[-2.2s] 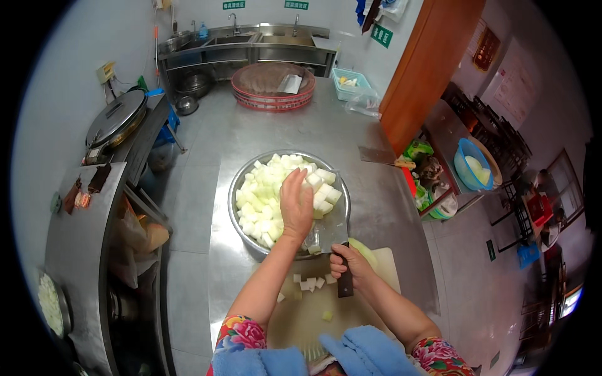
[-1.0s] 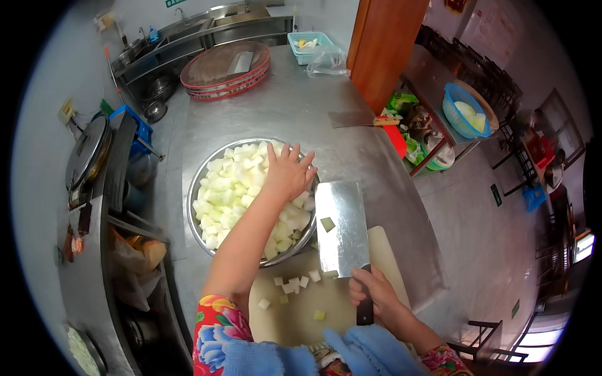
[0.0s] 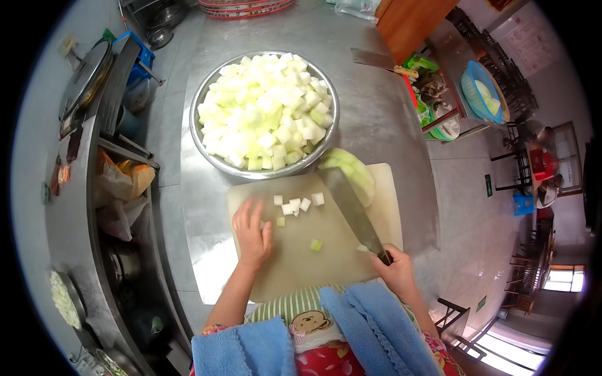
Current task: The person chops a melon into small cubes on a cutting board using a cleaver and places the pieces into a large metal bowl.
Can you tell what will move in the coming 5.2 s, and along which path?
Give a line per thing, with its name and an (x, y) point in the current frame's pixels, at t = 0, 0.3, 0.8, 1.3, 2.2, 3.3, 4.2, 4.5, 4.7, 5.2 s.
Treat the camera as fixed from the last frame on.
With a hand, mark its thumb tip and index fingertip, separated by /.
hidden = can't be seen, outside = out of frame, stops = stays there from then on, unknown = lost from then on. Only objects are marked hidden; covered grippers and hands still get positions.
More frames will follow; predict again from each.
cleaver with dark handle: (351, 210) (344, 215) (341, 237) (319, 249) (305, 137) (396, 186) (381, 230) (375, 226) (375, 226) (359, 223)
peeled melon wedge: (354, 172) (354, 172) (354, 172) (354, 172) (354, 172) (354, 172) (314, 230) (318, 225) (317, 225) (311, 239)
small bunch of melon cubes: (297, 205) (304, 200) (303, 224) (309, 237) (289, 95) hidden hidden hidden hidden hidden
left hand: (267, 221)/(259, 201) (286, 203)/(277, 182) (290, 223)/(291, 204) (299, 237)/(300, 216) (300, 135)/(306, 98) (311, 141)/(321, 121) (296, 241)/(310, 224) (300, 238)/(314, 215) (299, 241)/(313, 219) (297, 256)/(307, 232)
right hand: (371, 256)/(373, 251) (358, 253)/(362, 248) (352, 270)/(356, 274) (324, 276)/(330, 279) (303, 163)/(310, 166) (390, 233)/(392, 235) (379, 265)/(380, 269) (375, 261)/(376, 263) (375, 259)/(378, 263) (372, 261)/(374, 255)

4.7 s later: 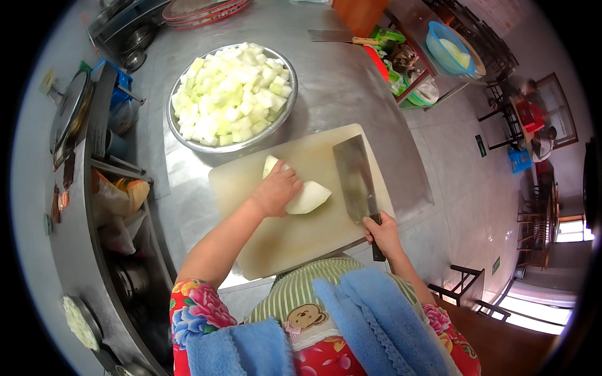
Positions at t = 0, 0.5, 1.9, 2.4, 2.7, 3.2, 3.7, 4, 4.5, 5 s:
cleaver with dark handle: (357, 186) (340, 186) (294, 200) (295, 201) (296, 200) (296, 202) (298, 201) (297, 199) (293, 199) (298, 209)
peeled melon wedge: (297, 193) (292, 206) (286, 208) stops
left hand: (284, 213)/(293, 188) (284, 227)/(288, 201) (220, 150)/(243, 140) (230, 151)/(249, 144) (250, 153)/(259, 148) (251, 161)/(260, 153) (253, 162)/(261, 157) (252, 161)/(258, 155) (252, 157)/(256, 151) (249, 159)/(259, 156)
right hand: (364, 219)/(367, 223) (361, 222)/(362, 216) (339, 219)/(336, 209) (334, 218)/(336, 212) (336, 219)/(336, 210) (335, 219)/(336, 210) (328, 216)/(335, 211) (328, 215)/(334, 211) (326, 215)/(329, 209) (336, 228)/(338, 220)

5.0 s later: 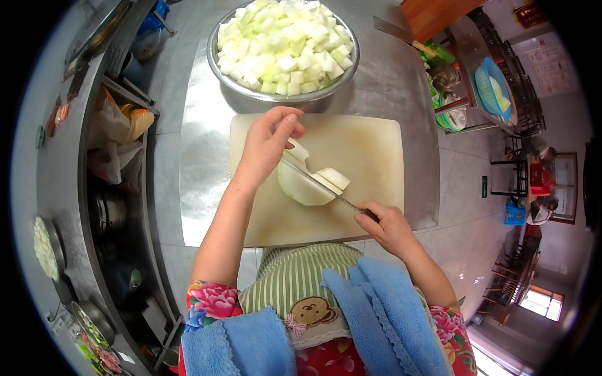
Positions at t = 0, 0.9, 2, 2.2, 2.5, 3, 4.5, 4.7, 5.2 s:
cleaver with dark handle: (322, 185) (318, 187) (312, 185) (312, 184) (315, 192) (310, 201) (333, 183) (375, 169) (373, 174)
left hand: (294, 116)/(303, 116) (289, 131)/(298, 125) (277, 133)/(287, 125) (281, 128)/(288, 120) (289, 124)/(294, 114) (278, 142)/(285, 126) (295, 210)/(299, 199) (289, 215)/(296, 204) (378, 246)/(388, 239)
right hand: (356, 218)/(358, 210) (350, 220)/(356, 216) (340, 213)/(347, 210) (339, 211)/(345, 208) (348, 222)/(353, 217) (346, 230)/(354, 225) (359, 227)/(360, 222) (367, 212)/(378, 201) (396, 233)/(401, 224)

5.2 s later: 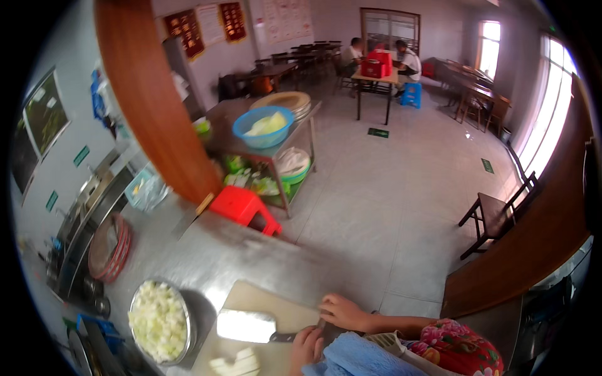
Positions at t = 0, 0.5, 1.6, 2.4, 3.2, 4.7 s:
left hand: (323, 340)/(320, 330) (400, 219)/(413, 223) (428, 167)/(425, 169) (494, 129)/(494, 130) (485, 135)/(485, 136) (550, 126)/(551, 124)
right hand: (323, 317)/(321, 307) (406, 239)/(403, 226) (469, 196)/(468, 199) (504, 151)/(503, 154) (528, 97)/(529, 96) (546, 129)/(547, 130)

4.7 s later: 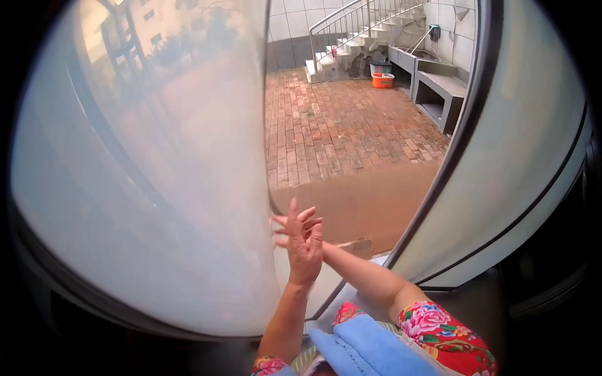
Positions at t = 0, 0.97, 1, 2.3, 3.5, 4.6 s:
translucent plastic curtain strip: (188, 160) (156, 117) (157, 116) hidden outside outside
left hand: (312, 220)/(289, 197) (196, 150)/(179, 149) (204, 145)/(188, 140) (249, 148)/(248, 151) (274, 122)/(273, 127) (304, 156)/(298, 163)
right hand: (280, 240)/(274, 220) (372, 242)/(375, 245) (370, 238)/(373, 241) (309, 137)/(311, 138) (263, 127)/(266, 132) (285, 164)/(284, 172)

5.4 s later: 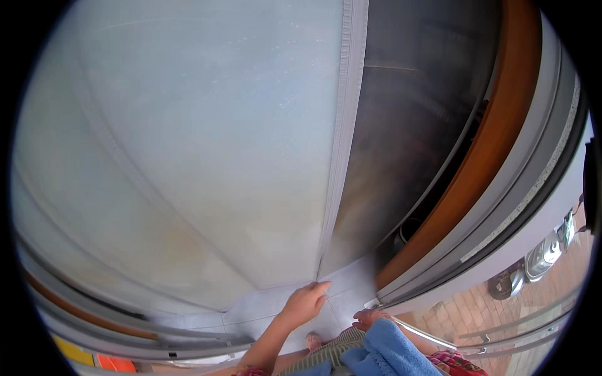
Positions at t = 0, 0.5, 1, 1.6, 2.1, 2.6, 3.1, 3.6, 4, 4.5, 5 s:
translucent plastic curtain strip: (226, 141) (147, 140) (156, 279) hidden hidden hidden hidden hidden hidden hidden hidden
translucent plastic curtain strip: (414, 132) (399, 95) (409, 166) hidden hidden hidden hidden hidden hidden hidden hidden
left hand: (327, 296)/(330, 284) (263, 182)/(263, 171) (182, 182)/(164, 184) (240, 152)/(233, 141) (222, 200)/(220, 203) (202, 147)/(203, 147) (186, 167)/(187, 169) (158, 161)/(159, 163) (149, 159)/(149, 162) (131, 167)/(132, 169) (115, 165)/(116, 167)
right hand: (352, 324)/(354, 316) (321, 228)/(314, 224) (339, 165)/(346, 150) (340, 211)/(343, 212) (277, 159)/(279, 162) (262, 154)/(265, 155) (220, 138)/(222, 139) (197, 135)/(200, 136) (173, 138)/(175, 139) (146, 143)/(147, 145) (133, 147)/(133, 148)

